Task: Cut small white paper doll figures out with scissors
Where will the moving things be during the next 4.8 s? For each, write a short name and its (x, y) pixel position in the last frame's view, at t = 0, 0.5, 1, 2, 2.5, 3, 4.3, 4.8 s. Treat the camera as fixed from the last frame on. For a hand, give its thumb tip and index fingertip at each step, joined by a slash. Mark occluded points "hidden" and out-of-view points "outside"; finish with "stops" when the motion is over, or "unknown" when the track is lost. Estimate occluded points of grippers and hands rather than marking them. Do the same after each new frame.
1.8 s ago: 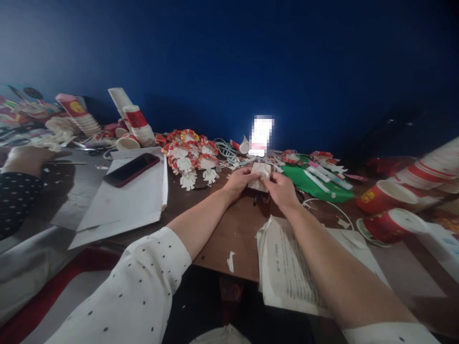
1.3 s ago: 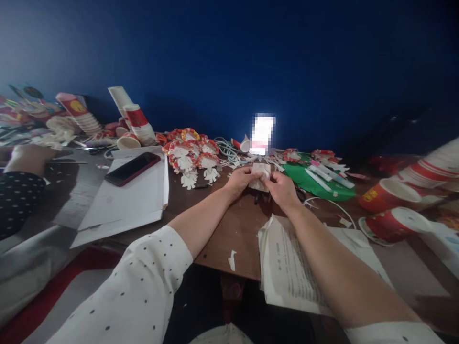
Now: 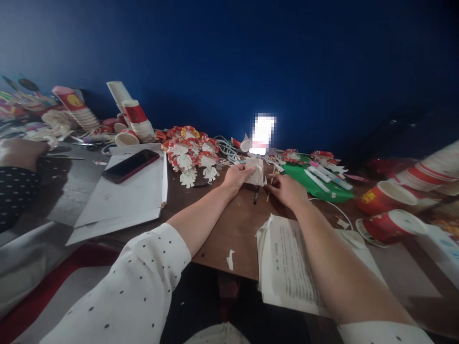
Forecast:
slim pen with dark ends: (256, 196) (256, 196) (266, 205) (273, 174) (275, 176) (273, 178) (283, 174) (290, 174)
right hand: (267, 184)/(269, 176) (263, 189)/(259, 188) (273, 200)/(266, 199) (263, 171)/(264, 178) (262, 174)/(265, 182) (262, 177)/(264, 184) (270, 168)/(270, 167) (279, 165)/(275, 162)

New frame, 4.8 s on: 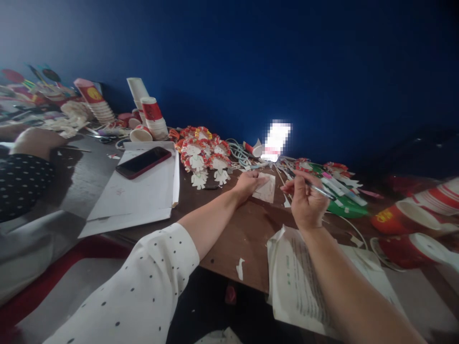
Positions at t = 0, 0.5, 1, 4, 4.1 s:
slim pen with dark ends: (313, 187) (303, 190) (301, 190) stops
right hand: (297, 176)/(291, 171) (285, 179)/(282, 173) (281, 180)/(278, 177) stops

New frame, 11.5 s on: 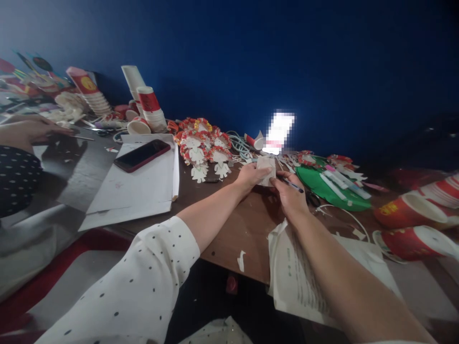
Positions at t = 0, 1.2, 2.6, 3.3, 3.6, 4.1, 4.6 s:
slim pen with dark ends: (291, 183) (306, 177) (298, 178) stops
right hand: (269, 176)/(276, 173) (292, 169)/(289, 165) (282, 173)/(278, 170) stops

